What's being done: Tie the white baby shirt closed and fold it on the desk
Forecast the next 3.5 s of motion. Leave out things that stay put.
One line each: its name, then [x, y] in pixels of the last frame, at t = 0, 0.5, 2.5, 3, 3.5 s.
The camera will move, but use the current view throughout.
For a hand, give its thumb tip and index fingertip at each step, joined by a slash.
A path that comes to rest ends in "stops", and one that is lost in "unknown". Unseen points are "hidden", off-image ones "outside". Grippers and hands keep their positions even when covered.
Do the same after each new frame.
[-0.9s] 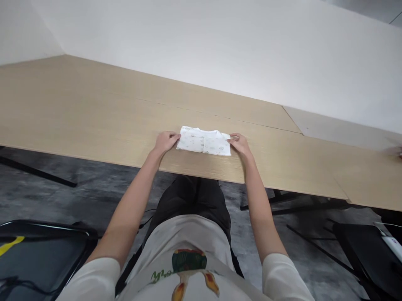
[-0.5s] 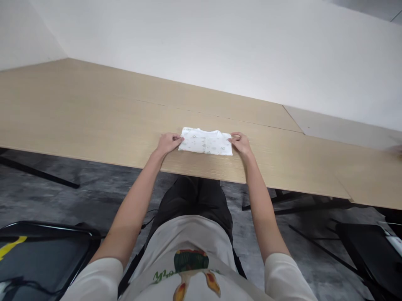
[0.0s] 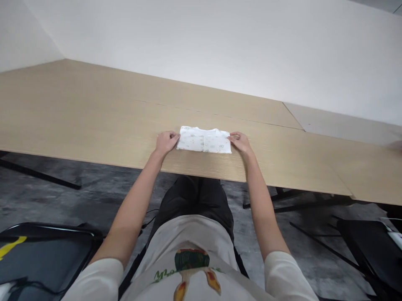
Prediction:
left hand: [180, 136]/[178, 140] [179, 136]/[180, 140] [179, 133]/[178, 140] [179, 133]/[179, 138] [181, 127]/[182, 129]

